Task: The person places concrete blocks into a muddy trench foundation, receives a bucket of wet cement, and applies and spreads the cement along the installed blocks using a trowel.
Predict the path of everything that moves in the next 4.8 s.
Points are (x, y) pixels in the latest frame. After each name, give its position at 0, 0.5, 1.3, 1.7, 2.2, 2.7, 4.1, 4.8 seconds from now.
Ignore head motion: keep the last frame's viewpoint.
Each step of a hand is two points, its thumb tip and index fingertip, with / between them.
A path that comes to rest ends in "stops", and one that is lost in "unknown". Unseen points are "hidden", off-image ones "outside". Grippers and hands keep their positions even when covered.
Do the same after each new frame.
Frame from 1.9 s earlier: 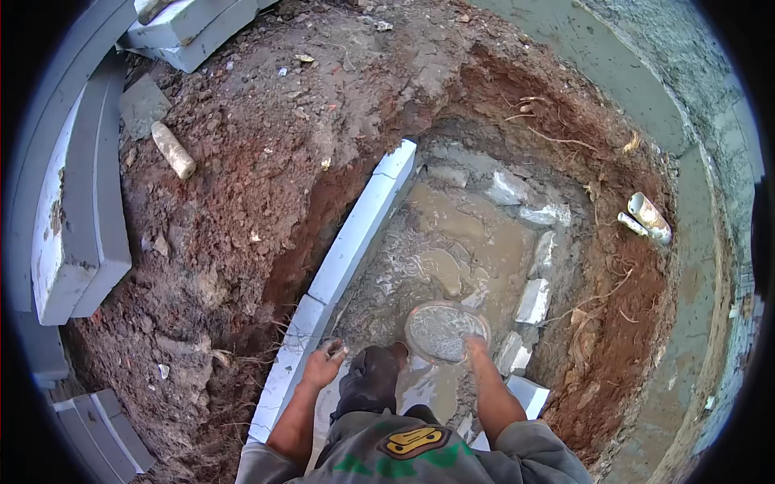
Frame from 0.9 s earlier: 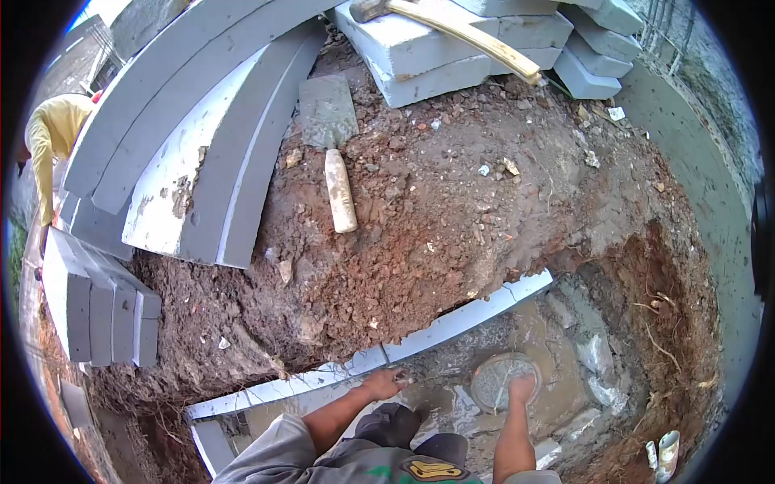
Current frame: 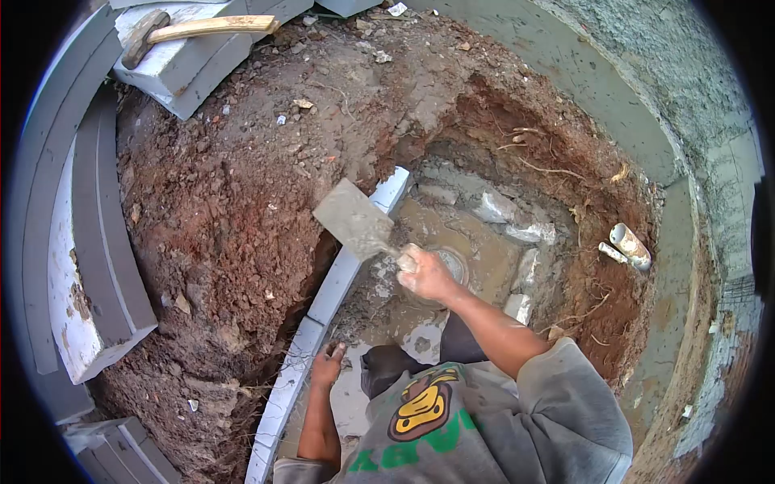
square-bladed trowel with wooden handle: (367, 231) (477, 267) (443, 280) (487, 241) (523, 203) (516, 208) (457, 279) (445, 279)
left hand: (341, 345)/(337, 342) (426, 279)/(405, 271) (420, 271)/(403, 267) (407, 279)/(393, 281) (422, 278)/(406, 283) (420, 278)/(405, 280) (412, 277)/(399, 280) (401, 272)/(388, 275)
right hand: (404, 273)/(406, 256) (493, 289)/(494, 286) (454, 293)/(455, 289) (500, 255)/(498, 254) (530, 217)/(533, 212) (518, 221)/(520, 226) (464, 293)/(467, 295) (457, 287)/(457, 285)

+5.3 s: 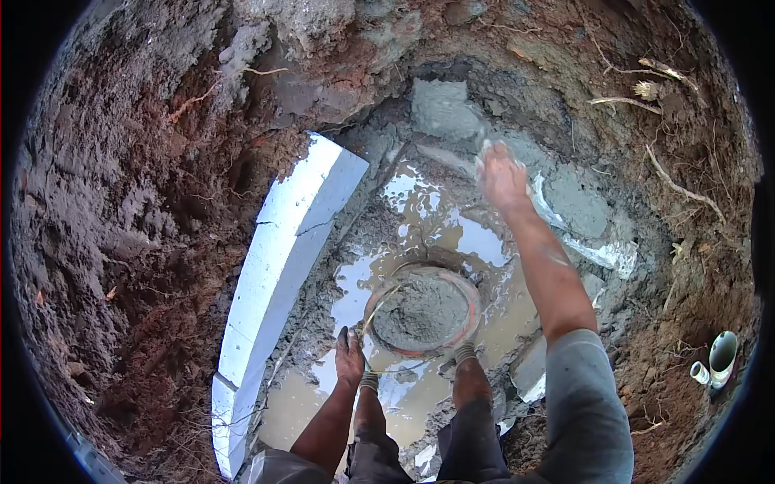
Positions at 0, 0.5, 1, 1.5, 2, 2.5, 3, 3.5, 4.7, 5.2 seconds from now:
square-bladed trowel with wooden handle: (458, 125) (522, 210) (446, 309) (433, 324) (530, 192) (517, 192) (471, 145) (565, 223) (449, 331) (403, 337)
left hand: (353, 332)/(345, 327) (359, 328)/(348, 322) (364, 321)/(350, 315) (361, 322)/(349, 315) (351, 320)/(339, 315) (359, 321)/(347, 315) (344, 323)/(331, 320) (363, 322)/(350, 315) (375, 309)/(365, 300) (357, 305)/(365, 307)
right hand: (487, 168)/(489, 147) (517, 269)/(529, 255) (448, 332)/(451, 327) (449, 346)/(452, 336) (541, 225)/(545, 210) (509, 211)/(505, 211) (461, 182)/(460, 180) (551, 239)/(550, 243) (441, 365)/(445, 364) (400, 352)/(403, 358)

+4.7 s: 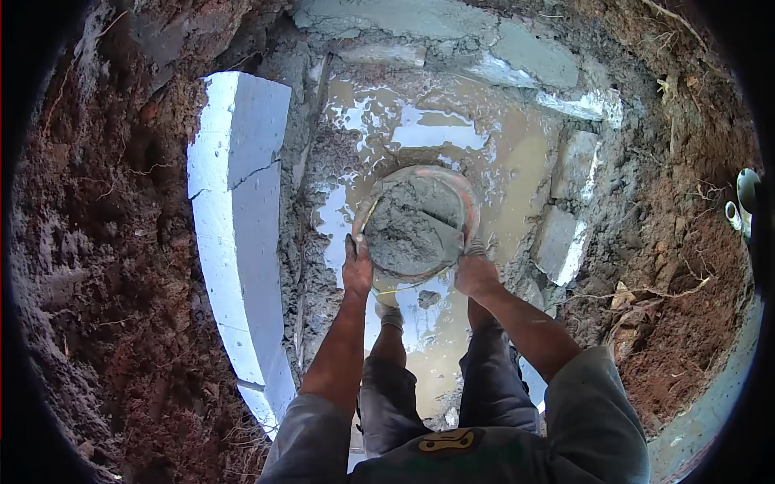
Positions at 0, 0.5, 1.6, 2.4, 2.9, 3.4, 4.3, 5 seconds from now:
orange bucket of wet cement: (417, 223) (417, 223) (435, 218) (439, 218) (449, 214) (433, 229) (426, 222) (438, 225)
square-bladed trowel with wooden handle: (451, 232) (405, 258) (641, 102) (573, 97) (632, 135) (482, 224) (425, 230) (427, 260)
left hand: (361, 238)/(349, 235) (340, 242)/(352, 241) (432, 208)/(417, 208) (421, 207)/(404, 202) (435, 198)/(419, 195) (354, 254)/(345, 242) (370, 244)/(368, 245) (375, 240)/(377, 243)
right hand: (457, 274)/(461, 270) (409, 275)/(414, 281) (652, 137)/(656, 130) (575, 121)/(573, 127) (629, 145)/(623, 150) (497, 255)/(500, 244) (423, 255)/(426, 252) (433, 282)/(436, 277)

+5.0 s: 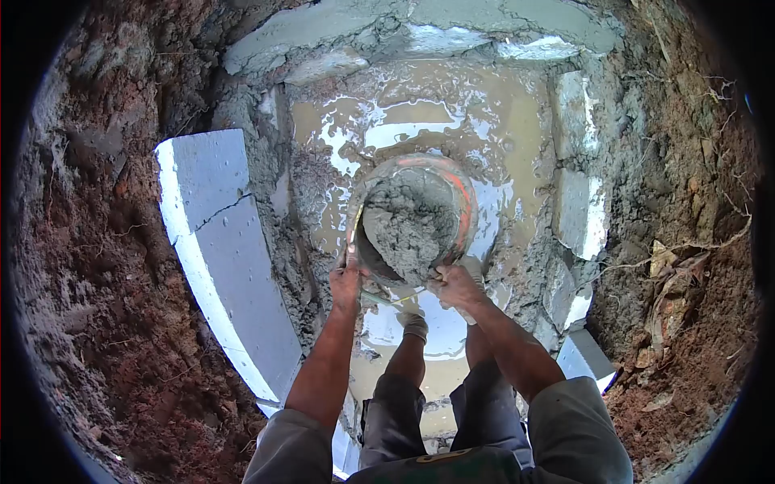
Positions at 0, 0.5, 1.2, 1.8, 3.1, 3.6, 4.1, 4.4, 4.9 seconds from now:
square-bladed trowel with wooden handle: (418, 260) (592, 190) (632, 114) (615, 130) (452, 220) (416, 257) (498, 255) (631, 200) (624, 179)
left hand: (351, 249)/(357, 253) (348, 255)/(344, 252) (356, 252)/(331, 249) (353, 258)/(335, 251) (377, 258)/(371, 245) (384, 261)/(383, 252) (355, 253)/(360, 249) stops
right hand: (427, 282)/(432, 276) (586, 229)/(582, 225) (635, 141)/(633, 146) (614, 159)/(614, 160) (473, 253)/(478, 248) (417, 275)/(427, 273) (504, 290)/(501, 289) (613, 229)/(622, 228) (625, 204)/(620, 208)

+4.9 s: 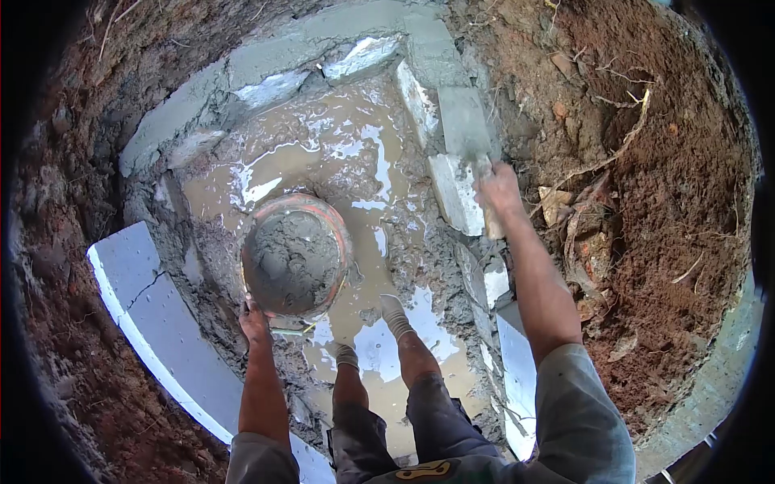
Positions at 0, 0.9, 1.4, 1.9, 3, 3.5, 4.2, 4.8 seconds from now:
square-bladed trowel with wooden handle: (471, 142) (474, 217) (323, 227) (311, 281) (481, 236) (501, 239) (424, 145) (470, 165)
right hand: (480, 166)/(480, 172) (480, 245)/(485, 245) (349, 242)/(356, 238) (331, 306)/(334, 302) (468, 275)/(473, 274) (479, 273)/(489, 271) (422, 148)/(418, 154) (467, 193)/(468, 199)

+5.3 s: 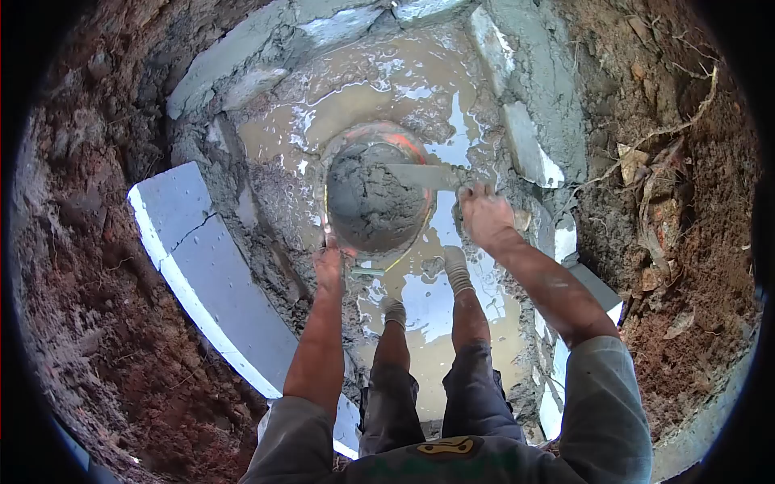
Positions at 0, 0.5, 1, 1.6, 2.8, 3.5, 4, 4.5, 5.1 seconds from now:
orange bucket of wet cement: (377, 190) (375, 190) (372, 190) (372, 196) (362, 196) (354, 201) stops
square-bladed trowel with wooden handle: (440, 179) (407, 219) (410, 200) (408, 201) (473, 228) (597, 250) (578, 227) (569, 258) (423, 209)
left hand: (333, 235)/(340, 235) (338, 228)/(337, 220) (336, 228)/(334, 220) (337, 231)/(335, 221) (310, 239)/(312, 239) (550, 191)/(551, 193) (556, 187)/(555, 194) (556, 198)/(545, 203) (324, 253)/(297, 246)
right hand: (468, 209)/(469, 196) (436, 231)/(433, 217) (424, 208)/(425, 196) (433, 217)/(436, 214) (478, 269)/(479, 270) (579, 274)/(586, 277) (580, 251)/(579, 257) (562, 288)/(559, 290) (461, 252)/(462, 229)

